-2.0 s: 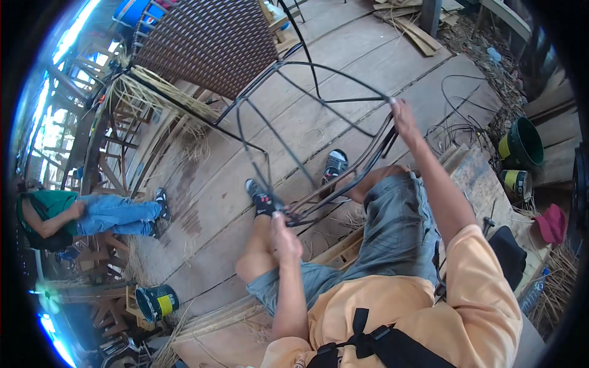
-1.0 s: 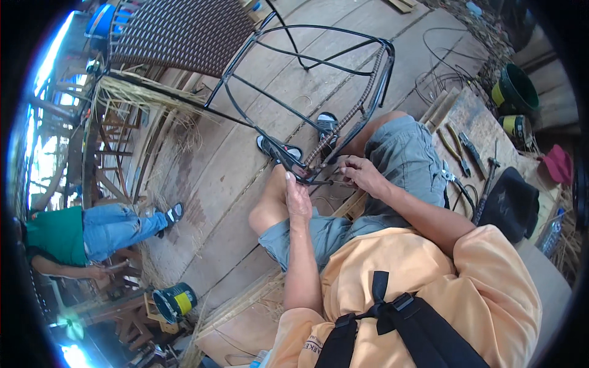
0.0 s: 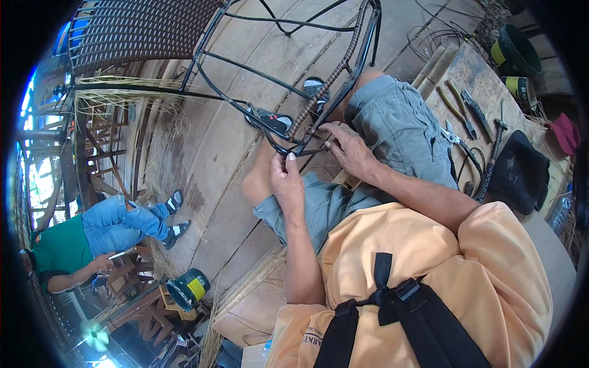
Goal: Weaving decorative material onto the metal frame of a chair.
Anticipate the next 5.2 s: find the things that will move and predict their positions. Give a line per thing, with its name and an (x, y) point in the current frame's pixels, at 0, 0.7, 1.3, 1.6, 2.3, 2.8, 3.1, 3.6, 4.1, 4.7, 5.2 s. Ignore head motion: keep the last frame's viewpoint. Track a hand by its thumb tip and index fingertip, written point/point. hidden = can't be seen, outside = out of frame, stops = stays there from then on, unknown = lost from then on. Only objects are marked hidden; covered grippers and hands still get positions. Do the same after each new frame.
black metal chair frame with woven brown backrest: (216, 41) (222, 37) (213, 46) (214, 50) (206, 33) stops
brown rattan weaving strip: (318, 144) (317, 144) (322, 145) (329, 147) (309, 139) (331, 126) (337, 126) (334, 132) stops
left hand: (291, 156)/(289, 152) (311, 151)/(306, 149) (277, 155)/(279, 150) (300, 140)/(300, 129) (308, 137)/(309, 129) (320, 135)/(319, 119) stops
right hand: (332, 145)/(325, 129) (325, 145)/(317, 133) (331, 146)/(335, 149) (342, 156)/(344, 164) (314, 134)/(308, 123) (330, 133)/(327, 133) (336, 131)/(334, 132) (338, 138)/(335, 140) (340, 137)/(338, 141) (338, 136)/(335, 138) (337, 141)/(335, 140)

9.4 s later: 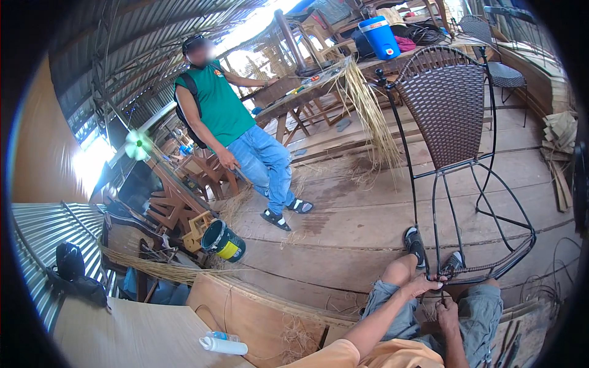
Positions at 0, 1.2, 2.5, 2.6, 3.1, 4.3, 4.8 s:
black metal chair frame with woven brown backrest: (457, 168) (458, 169) (481, 163) (481, 163) (481, 163) (458, 168) (458, 168)
left hand: (441, 287)/(446, 280) (439, 287)/(443, 281) outside outside outside (437, 284)/(437, 283) (438, 282)/(440, 281)

